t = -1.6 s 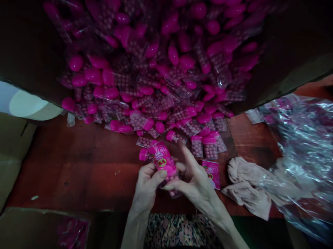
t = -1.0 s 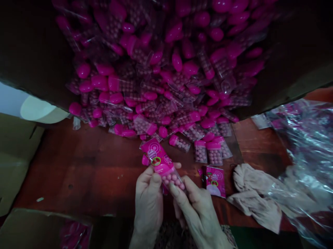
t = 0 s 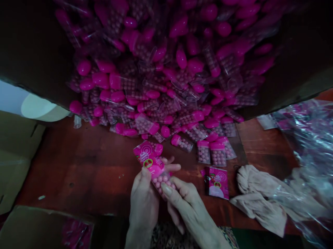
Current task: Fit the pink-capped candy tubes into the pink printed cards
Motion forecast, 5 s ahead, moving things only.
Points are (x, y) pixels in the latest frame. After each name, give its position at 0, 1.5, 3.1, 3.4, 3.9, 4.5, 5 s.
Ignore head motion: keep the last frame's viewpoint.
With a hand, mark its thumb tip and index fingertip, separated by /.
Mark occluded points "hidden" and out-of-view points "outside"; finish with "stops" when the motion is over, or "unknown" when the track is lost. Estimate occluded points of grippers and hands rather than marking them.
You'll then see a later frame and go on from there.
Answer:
pink printed card sleeve: (149, 158) (153, 165) hidden hidden hidden hidden hidden
pink printed card sleeve: hidden hidden (162, 180) (162, 180) (161, 177) (178, 181) (176, 182)
pale crumpled cloth: (261, 197) (261, 197) (278, 196) (267, 192) (265, 205) stops
left hand: (147, 163)/(171, 166) (153, 171)/(167, 166) (279, 225)/(283, 202) (269, 207)/(268, 200) (149, 182)/(153, 180) (168, 184)/(171, 190) (180, 183)/(178, 178)
right hand: (163, 185)/(165, 202) (164, 188)/(156, 179) unknown

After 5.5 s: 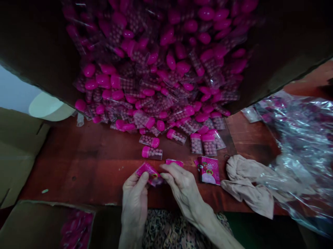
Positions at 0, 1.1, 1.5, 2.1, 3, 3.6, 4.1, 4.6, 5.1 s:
pink printed card sleeve: (149, 174) (142, 154) (147, 151) (149, 151) (158, 151) (156, 156) (152, 159) (146, 164) (153, 166)
pink-capped candy tube: (152, 153) (161, 169) (164, 170) (166, 167) (172, 166) (167, 169) (165, 171) (161, 173) (163, 180)
left hand: (148, 171)/(147, 168) (134, 151)/(142, 151) (151, 154)/(149, 153) (152, 154)/(158, 152) (169, 158)/(172, 155) (163, 161)/(167, 159) (162, 167)/(164, 167) (156, 167)/(164, 162) (158, 174)/(162, 179)
right hand: (163, 169)/(158, 169) (160, 171)/(165, 167) (162, 172)/(167, 167) (164, 170)/(169, 165) (171, 166)/(173, 160) (165, 179)/(167, 165) (162, 179)/(167, 169) (163, 182)/(165, 171) (157, 197)/(164, 165)

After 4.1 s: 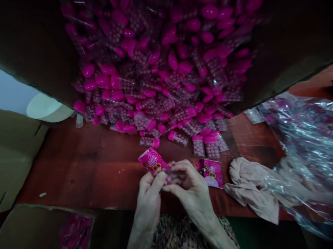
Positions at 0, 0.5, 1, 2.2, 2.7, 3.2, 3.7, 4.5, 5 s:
pink printed card sleeve: (153, 162) (147, 167) (154, 169) (151, 175) hidden hidden hidden hidden hidden
pink-capped candy tube: (166, 175) (163, 178) (165, 185) (157, 182) hidden hidden hidden hidden hidden
pink printed card sleeve: (179, 183) (179, 183) (179, 183) (179, 183) (179, 183) (179, 183) (179, 183) (172, 175) (174, 181)
pink-capped candy tube: (212, 147) (212, 147) (212, 147) (212, 147) (212, 147) (192, 151) hidden hidden hidden
left hand: (163, 171)/(166, 171) (158, 171)/(166, 166) (160, 178)/(164, 183) (147, 171)/(159, 168) unknown
right hand: (164, 183)/(170, 173) (165, 187)/(167, 176) (159, 202)/(166, 169) (156, 193)/(157, 173) (214, 148)/(218, 136) (204, 145)/(203, 144) (177, 150)/(174, 146) (179, 178)/(171, 174) (181, 187)/(177, 183)

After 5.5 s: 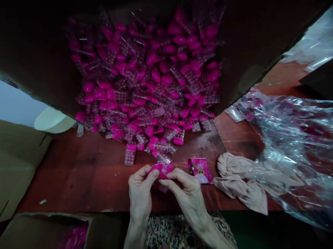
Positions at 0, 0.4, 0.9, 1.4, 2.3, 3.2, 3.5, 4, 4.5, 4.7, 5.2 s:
pink printed card sleeve: (160, 173) (156, 180) (150, 172) (135, 173) (127, 165) (130, 161) (129, 161) (127, 161) (134, 159) (136, 159) (135, 164)
pink-capped candy tube: (162, 145) (162, 145) (162, 145) (160, 146) (155, 171) (157, 172) (157, 173) (156, 173) (159, 173) (160, 173) (159, 176)
left hand: (158, 169)/(158, 173) (156, 169)/(154, 176) (146, 167)/(145, 168) (131, 166)/(132, 168) (125, 161)/(126, 157) (135, 163)/(133, 159) (133, 164)/(132, 163) (136, 164)/(139, 166) (146, 164)/(146, 161) (146, 164)/(147, 162) (147, 169)/(150, 168)
right hand: (162, 179)/(163, 185) (163, 176)/(163, 190) (157, 173)/(156, 184) (164, 148)/(162, 143) (155, 177)/(158, 170) (155, 179)/(160, 170) (155, 179)/(160, 170) (156, 179)/(158, 171) (158, 178)/(160, 170) (158, 178)/(160, 170) (156, 182)/(155, 175)

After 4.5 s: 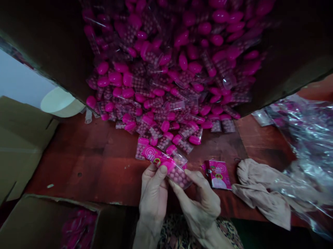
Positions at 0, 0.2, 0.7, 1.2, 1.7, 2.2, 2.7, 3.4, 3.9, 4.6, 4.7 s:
pink printed card sleeve: (156, 158) (158, 157) (157, 162) (158, 162) (158, 159) (159, 164) (162, 168) (162, 165) (156, 161) (154, 168) (153, 170)
pink-capped candy tube: (176, 174) (178, 173) (176, 177) (178, 179) (178, 177) (177, 184) (181, 188) (178, 186) (176, 180) (176, 188) (176, 191)
left hand: (166, 163)/(165, 160) (166, 163)/(165, 161) (169, 170)/(171, 168) (171, 170)/(171, 169) (163, 169)/(169, 171) (166, 174)/(169, 176) (164, 183)/(169, 183) (160, 182)/(165, 175) (162, 171)/(163, 167) (164, 176)/(163, 171) (165, 178)/(166, 172)
right hand: (176, 180)/(183, 172) (177, 179)/(183, 173) (175, 183)/(173, 175) (179, 188)/(177, 178) (178, 183)/(172, 184) (180, 194)/(177, 182) (182, 198)/(177, 185) (177, 197)/(183, 167) (173, 191)/(175, 167) (172, 198)/(173, 173) (171, 200)/(172, 175)

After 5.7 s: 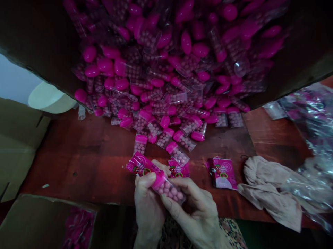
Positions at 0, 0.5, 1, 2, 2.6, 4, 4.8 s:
pink printed card sleeve: (142, 167) (141, 165) (153, 157) (155, 160) (157, 165) (165, 162) (160, 166)
pink-capped candy tube: (169, 188) (165, 186) (175, 180) (175, 179) (176, 185) (181, 182) (178, 183)
left hand: (153, 172)/(160, 171) (154, 166)/(160, 167) (159, 165)/(165, 169) (168, 173)/(173, 169) (160, 176)/(169, 175) (168, 178)/(178, 170) (175, 189)/(177, 174)
right hand: (165, 197)/(166, 187) (163, 194)/(164, 185) (171, 187)/(173, 177) (175, 186)/(170, 184) (179, 189)/(172, 190) (180, 185)/(175, 192) (179, 186)/(171, 192)

